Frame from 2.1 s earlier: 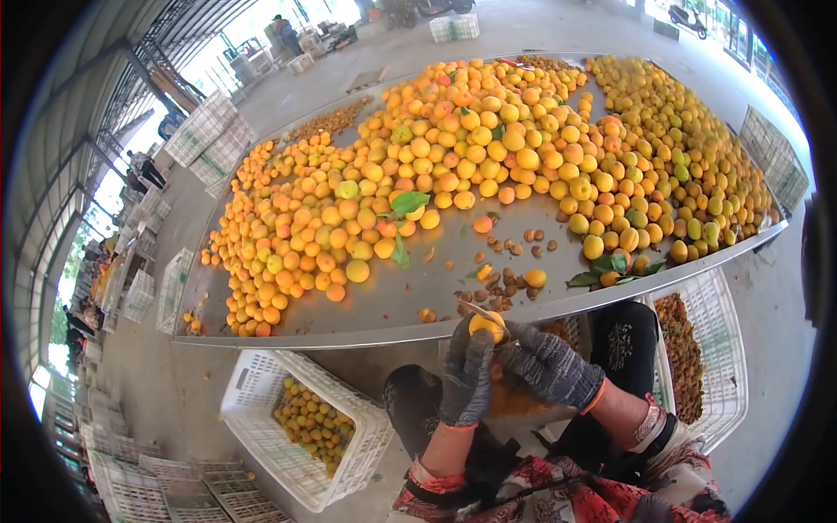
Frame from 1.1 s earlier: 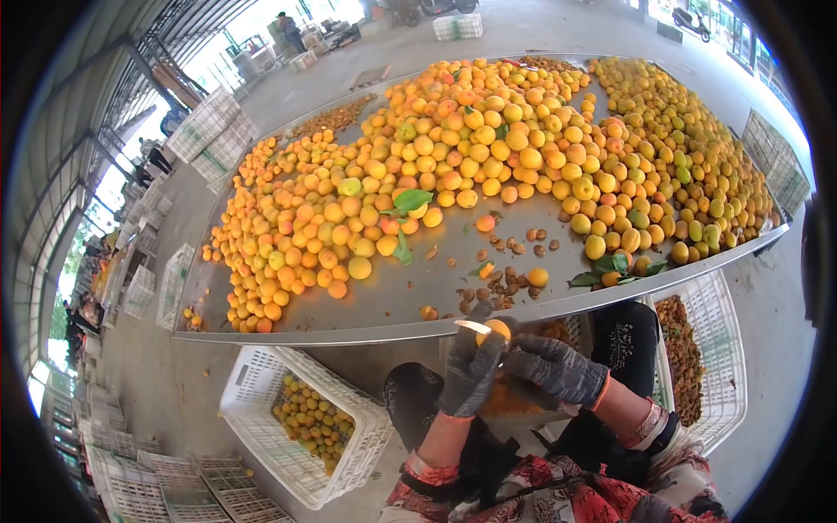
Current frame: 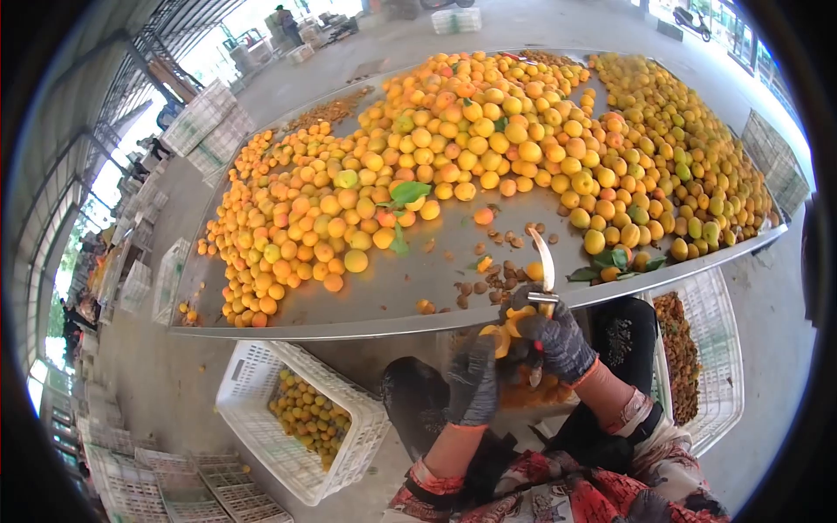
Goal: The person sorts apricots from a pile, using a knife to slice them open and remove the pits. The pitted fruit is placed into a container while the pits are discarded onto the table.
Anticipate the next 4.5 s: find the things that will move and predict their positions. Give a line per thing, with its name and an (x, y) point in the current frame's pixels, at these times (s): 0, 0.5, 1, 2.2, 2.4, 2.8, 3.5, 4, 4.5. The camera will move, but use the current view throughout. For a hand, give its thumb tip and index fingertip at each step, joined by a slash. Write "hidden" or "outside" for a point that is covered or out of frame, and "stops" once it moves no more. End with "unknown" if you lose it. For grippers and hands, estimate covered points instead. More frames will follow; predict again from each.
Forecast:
red-handled curved knife: (544, 299) (528, 326) (549, 308) (554, 247) (547, 239) (492, 255) (492, 273) (514, 259) (520, 250)
orange apricot: (505, 332) (477, 328) (472, 328) (496, 336) (490, 315) (470, 290) (467, 292) hidden hidden
left hand: (490, 343)/(495, 329) (481, 337)/(472, 316) (473, 334)/(474, 318) (468, 307)/(493, 308) (465, 285)/(488, 287) (446, 271)/(470, 273) (448, 286)/(466, 280) (489, 321)/(474, 299) (409, 278)/(390, 261)
right hand: (522, 334)/(517, 309) (517, 339)/(509, 323) (534, 313)/(528, 303) (529, 256)/(520, 241) (528, 230)/(525, 225) (485, 261)/(479, 248) (483, 282)/(487, 272) (500, 268)/(502, 255) (514, 266)/(515, 246)

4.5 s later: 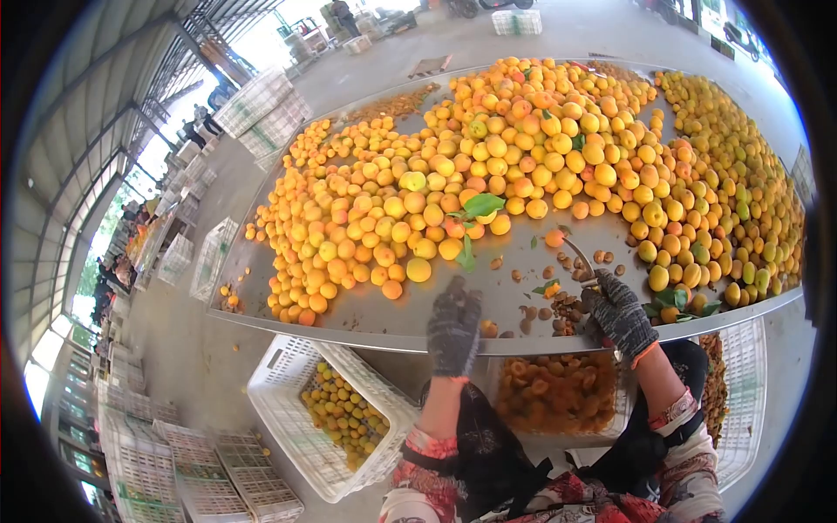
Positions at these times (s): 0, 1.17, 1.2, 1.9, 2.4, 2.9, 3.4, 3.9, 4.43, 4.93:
red-handled curved knife: (592, 282) (620, 305) (623, 309) (615, 313) (591, 297) (577, 285) (569, 278) (512, 272) (457, 287) (446, 290)
yellow-orange apricot: (450, 248) (514, 295) (521, 302) (585, 288) (569, 286) (556, 270) (547, 267) (487, 266) (440, 279) (428, 283)
greenish-yellow apricot: (412, 182) (412, 182) (412, 182) (412, 182) (412, 182) (412, 182) (412, 182) (412, 182) (420, 184) (411, 107)
left hand: (479, 300)/(462, 280) (517, 320)/(504, 283) (523, 325)/(511, 286) (587, 303)/(585, 270) (579, 296)/(572, 271) (560, 269)/(560, 260) (551, 265)/(549, 258) (488, 260)/(490, 254) (422, 273)/(438, 265) (409, 280)/(429, 273)
right hand: (585, 299)/(587, 276) (626, 315)/(616, 296) (628, 322)/(622, 299) (614, 342)/(613, 312) (600, 325)/(590, 301) (585, 312)/(576, 289) (568, 301)/(565, 283) (526, 271)/(512, 254) (411, 202)/(399, 196) (448, 140)/(442, 127)

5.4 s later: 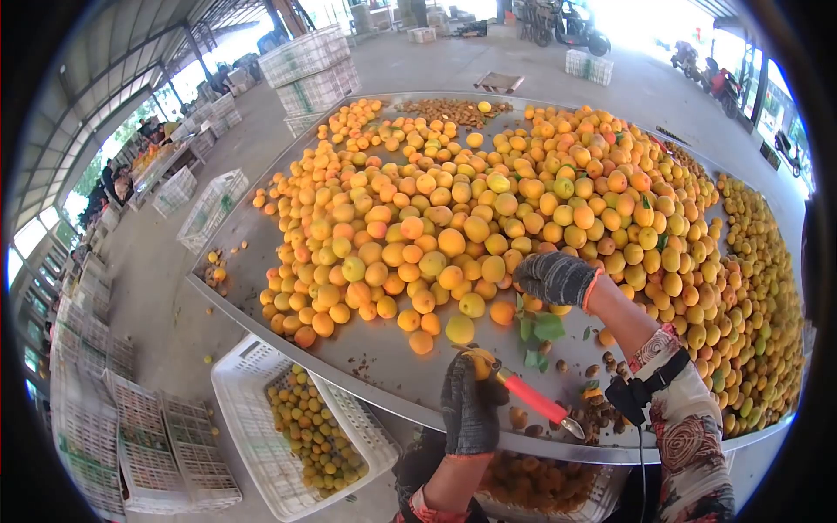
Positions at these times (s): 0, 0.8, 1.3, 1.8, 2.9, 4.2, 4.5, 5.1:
red-handled curved knife: (502, 374) (503, 377) (499, 361) (554, 381) (561, 394) (556, 390) (565, 383) (559, 379)
yellow-orange apricot: (477, 363) (476, 365) (464, 358) (527, 376) (537, 374) (539, 366) (550, 361) (547, 360)
left hand: (463, 362)/(476, 354) (459, 362)/(478, 358) (459, 357)/(469, 349) (519, 380)/(519, 358) (535, 376)/(543, 371) (526, 358)/(542, 355) (540, 358)/(558, 356) (562, 365)/(559, 369)
right hand: (525, 281)/(525, 277) (502, 276)/(504, 264) (534, 312)/(521, 293) (561, 402)/(556, 375) (570, 420)/(566, 393) (638, 260)/(639, 228) (627, 244)/(626, 218) (627, 287)/(634, 258)

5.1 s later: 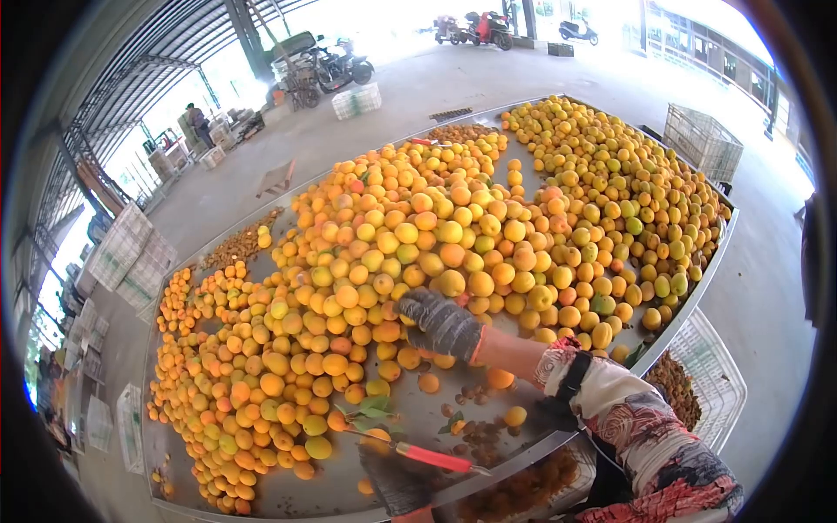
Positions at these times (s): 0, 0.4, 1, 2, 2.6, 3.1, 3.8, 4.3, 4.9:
red-handled curved knife: (400, 447) (402, 447) (389, 438) (415, 450) (412, 465) (418, 451) (389, 452) (398, 472) (414, 436)
yellow-orange apricot: (377, 441) (375, 442) (366, 442) (387, 446) (385, 462) (383, 462) (373, 445) (373, 463) (399, 451)
left hand: (388, 439)/(398, 438) (363, 448)/(386, 432) (357, 450)/(368, 433) (386, 450)/(388, 436) (386, 468)/(386, 447) (388, 468)/(385, 450) (366, 453)/(370, 437) (378, 463)/(371, 449) (397, 454)/(403, 438)
right hand: (411, 334)/(400, 306) (437, 355)/(420, 339) (417, 447)/(391, 434) (438, 465)/(417, 447) (434, 482)/(412, 466) (443, 468)/(419, 455) (417, 469)/(391, 462) (425, 493)/(396, 482) (417, 467)/(407, 434)

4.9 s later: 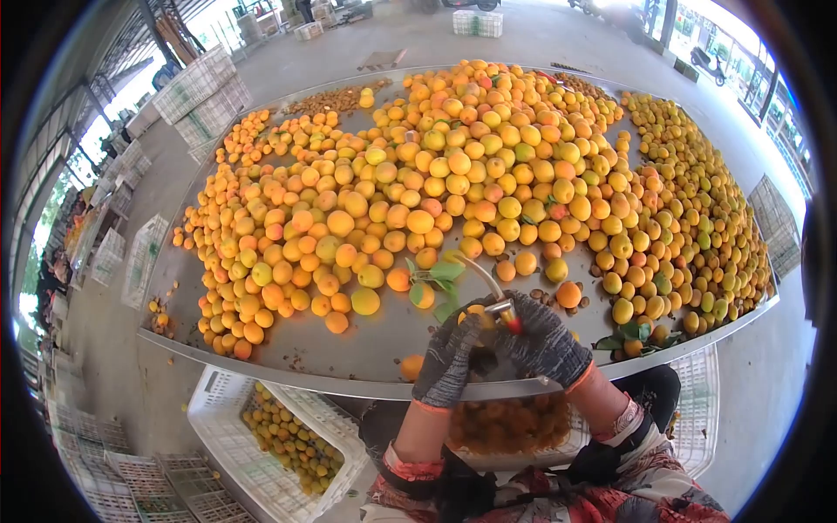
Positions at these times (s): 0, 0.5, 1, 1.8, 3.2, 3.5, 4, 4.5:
red-handled curved knife: (502, 306) (565, 291) (566, 326) (592, 315) (581, 292) (569, 274) (571, 267) (521, 342)
yellow-orange apricot: (476, 319) (542, 313) (543, 347) (568, 328) (499, 339) (493, 341) (482, 335) (501, 355)
left hand: (475, 321)/(479, 310) (516, 364)/(518, 330) (529, 362)/(522, 321) (549, 377)/(548, 348) (487, 330)/(496, 315) (476, 322)/(489, 317) (463, 314)/(484, 314) (494, 338)/(498, 325)
right hand: (491, 341)/(495, 301) (560, 317)/(548, 301) (565, 351)/(550, 333) (584, 335)/(573, 317) (550, 285)/(553, 269) (546, 276)/(544, 266) (548, 277)/(544, 267) (515, 359)/(516, 331)

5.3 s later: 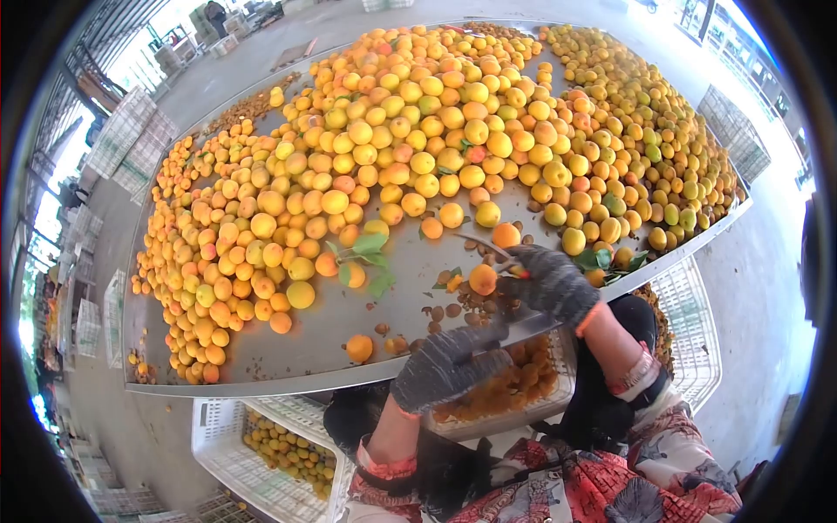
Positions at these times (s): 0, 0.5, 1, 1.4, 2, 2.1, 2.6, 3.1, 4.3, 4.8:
red-handled curved knife: (513, 264) (476, 263) (452, 303) (443, 308) (428, 309) (424, 310) (427, 306) (428, 298) (423, 298) (414, 302)
red-blushed orange apricot: (483, 278) (448, 292) (399, 287) (403, 291) (398, 290) (392, 287) (402, 291) (405, 293) (397, 290) (392, 295)
left hand: (497, 362)/(500, 335) (433, 300)/(428, 280) (390, 298)/(398, 275) (400, 303)/(405, 278) (398, 298)/(408, 278) (386, 296)/(410, 278) (388, 296)/(397, 282) (389, 290)/(408, 287) (385, 291)/(394, 281) (396, 290)/(395, 286)
right hand: (506, 284)/(508, 260) (463, 293)/(458, 270) (463, 329)/(457, 289) (462, 340)/(444, 300) (440, 348)/(424, 315) (436, 343)/(423, 305) (435, 338)/(424, 298) (446, 338)/(429, 305) (440, 333)/(425, 300) (431, 347)/(411, 312)

